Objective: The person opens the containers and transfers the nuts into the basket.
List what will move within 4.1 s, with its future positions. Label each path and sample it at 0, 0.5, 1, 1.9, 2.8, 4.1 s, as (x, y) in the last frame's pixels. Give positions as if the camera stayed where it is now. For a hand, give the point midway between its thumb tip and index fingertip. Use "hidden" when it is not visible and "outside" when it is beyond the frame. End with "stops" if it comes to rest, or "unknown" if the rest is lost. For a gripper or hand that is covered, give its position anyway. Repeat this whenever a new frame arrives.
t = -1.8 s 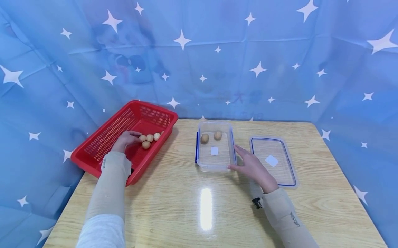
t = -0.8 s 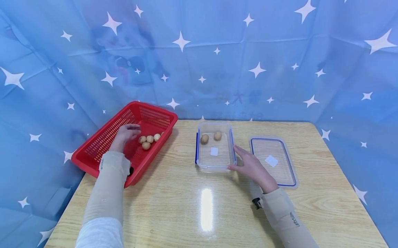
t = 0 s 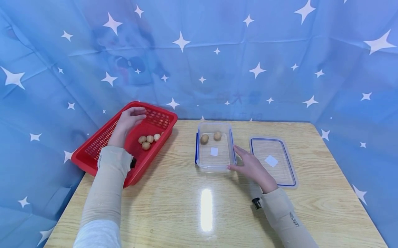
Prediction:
left hand: (149, 111) (159, 100) (170, 95) (196, 104) (215, 122) (230, 140)

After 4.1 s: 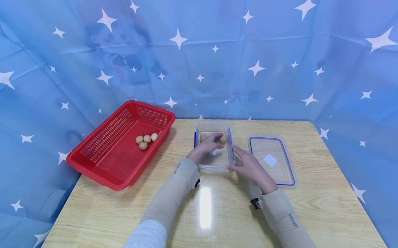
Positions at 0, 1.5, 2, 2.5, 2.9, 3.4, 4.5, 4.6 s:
round tan nut: (223, 139) (225, 142) (225, 139) (222, 132) (216, 125) (205, 113) (161, 99) (156, 99)
left hand: (229, 139) (230, 142) (230, 138) (226, 130) (220, 123) (208, 113) (164, 98) (160, 97)

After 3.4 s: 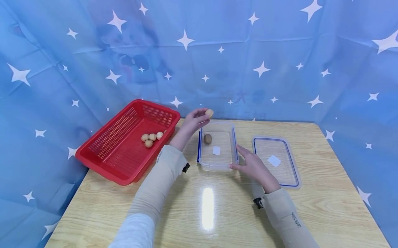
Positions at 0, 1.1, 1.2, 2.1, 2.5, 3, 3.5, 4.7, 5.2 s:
round tan nut: (210, 113) (168, 98) (163, 98) (141, 111) (138, 119) (140, 127) hidden (144, 141) (141, 139)
left hand: (213, 113) (170, 97) (166, 97) (143, 109) (140, 116) (143, 125) unknown

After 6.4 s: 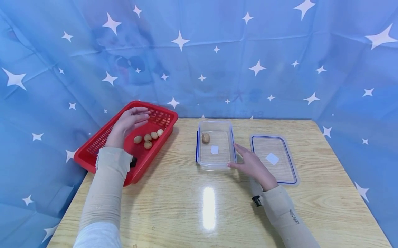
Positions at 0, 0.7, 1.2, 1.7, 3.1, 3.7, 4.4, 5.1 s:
round tan nut: (206, 138) (206, 138) (206, 138) (206, 138) (206, 138) (215, 142) (225, 147) (226, 152)
left hand: (152, 111) (166, 103) (179, 105) (191, 111) (215, 128) (221, 133) (232, 145) (234, 150)

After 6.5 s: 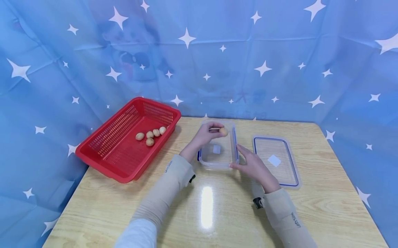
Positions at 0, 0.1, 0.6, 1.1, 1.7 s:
round tan nut: (223, 132) (220, 127) (195, 101) (153, 99) (139, 121)
left hand: (229, 130) (225, 124) (199, 100) (157, 96) (143, 119)

